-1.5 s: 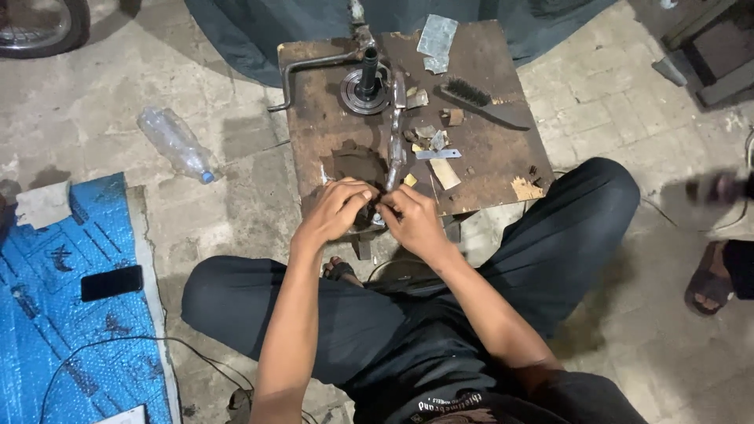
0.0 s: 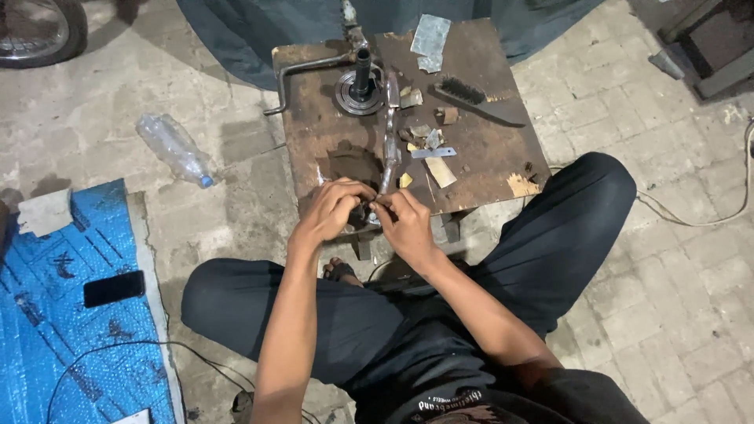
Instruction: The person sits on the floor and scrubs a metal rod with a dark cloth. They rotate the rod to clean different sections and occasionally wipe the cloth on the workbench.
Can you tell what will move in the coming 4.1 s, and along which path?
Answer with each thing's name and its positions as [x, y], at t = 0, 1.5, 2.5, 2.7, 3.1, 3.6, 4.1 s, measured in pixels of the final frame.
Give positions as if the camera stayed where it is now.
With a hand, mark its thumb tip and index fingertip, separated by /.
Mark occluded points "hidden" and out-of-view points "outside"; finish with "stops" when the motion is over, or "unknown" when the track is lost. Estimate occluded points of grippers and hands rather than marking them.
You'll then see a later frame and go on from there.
long shiny metal lever rod: [390, 151] [391, 149] [391, 147] [390, 147] [392, 151] [403, 158] [409, 156]
small dark scrubbing cloth: [373, 203] [376, 202] [398, 201] [396, 198] [396, 200] [393, 201] [401, 194]
left hand: [356, 198]/[374, 204] [357, 198]/[371, 204] [365, 194]/[372, 198] [364, 188]/[373, 196] [368, 187]/[375, 196] [398, 198]/[389, 207] [400, 191]/[398, 208]
right hand: [376, 204]/[379, 202] [378, 207]/[379, 204] [403, 203]/[403, 198] [405, 202]/[399, 194] [404, 205]/[401, 199] [400, 203]/[401, 197] [405, 199]/[407, 195]

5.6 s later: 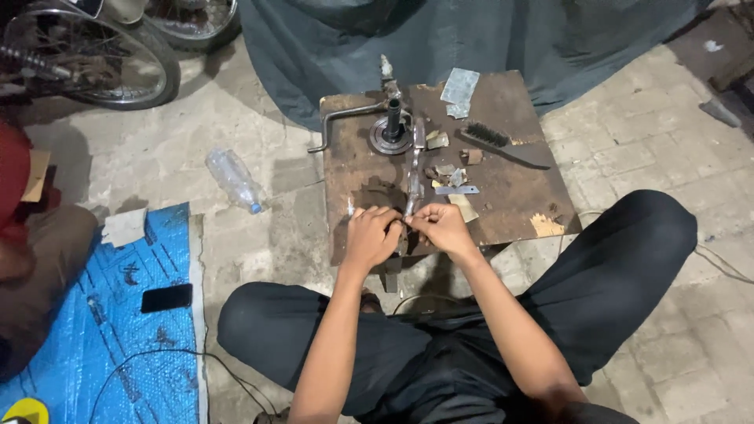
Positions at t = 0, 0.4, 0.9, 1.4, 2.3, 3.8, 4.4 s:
right hand: [411, 221]/[414, 223] [413, 221]/[414, 222] [413, 219]/[413, 219] [418, 219]/[417, 218] [419, 218]/[419, 212] stops

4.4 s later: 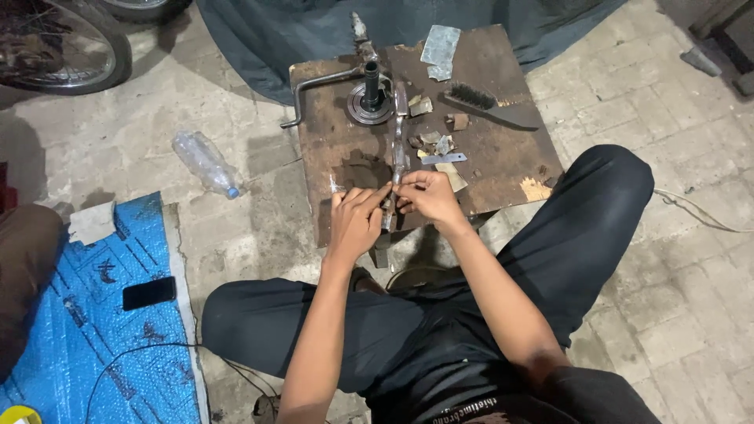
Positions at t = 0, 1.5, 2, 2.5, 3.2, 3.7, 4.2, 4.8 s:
small dark scrubbing cloth: [396, 186] [392, 186] [391, 189] [394, 183] [397, 200] [407, 200] [412, 203] [419, 198]
left hand: [377, 208]/[393, 187] [373, 208]/[386, 181] [372, 205]/[387, 179] [373, 205]/[388, 183] [378, 205]/[390, 189] [401, 217]/[388, 201] [395, 218]/[388, 202] [385, 221]/[382, 207]
right hand: [396, 188]/[400, 185] [400, 193]/[392, 189] [400, 195]/[391, 194] [404, 187]/[395, 188] [404, 202]/[395, 200] [414, 204]/[407, 197] [417, 205]/[411, 202] [423, 204]/[418, 199]

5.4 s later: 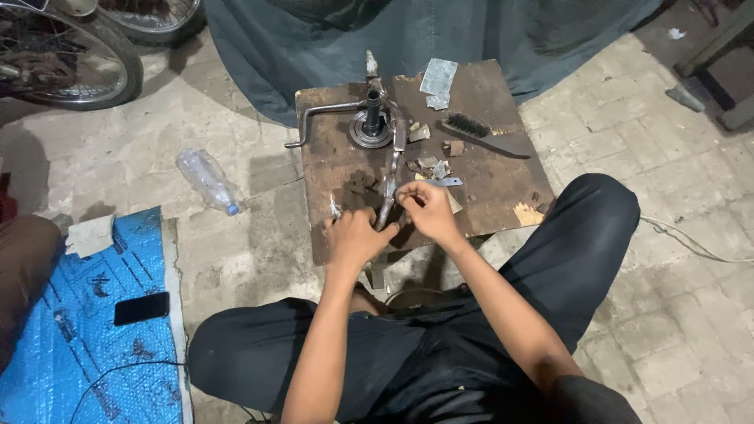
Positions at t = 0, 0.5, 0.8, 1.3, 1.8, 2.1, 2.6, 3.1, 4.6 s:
small dark scrubbing cloth: [398, 196] [394, 180] stops
left hand: [393, 228]/[375, 230] [391, 224]/[378, 207] [393, 223]/[379, 207] [394, 223]/[380, 209] [392, 224]/[379, 211] [392, 226]/[380, 215] [388, 225]/[382, 217] stops
right hand: [404, 199]/[398, 195] [393, 185]/[396, 176] [392, 177]/[397, 170] [397, 175]/[393, 173] [394, 187]/[392, 175] [395, 188]/[392, 176] [396, 180]/[396, 176] [398, 185]/[395, 174] [399, 180]/[399, 180]

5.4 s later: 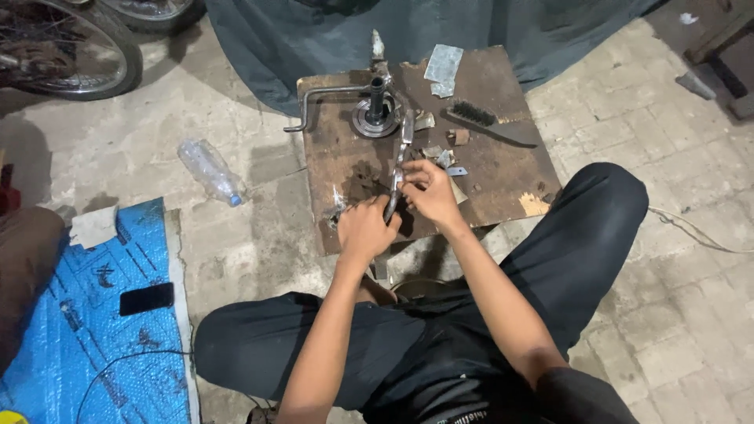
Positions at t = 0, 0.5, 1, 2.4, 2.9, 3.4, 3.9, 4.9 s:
left hand: [393, 216]/[387, 206] [396, 215]/[390, 203] [395, 213]/[388, 199] [396, 211]/[387, 190] stops

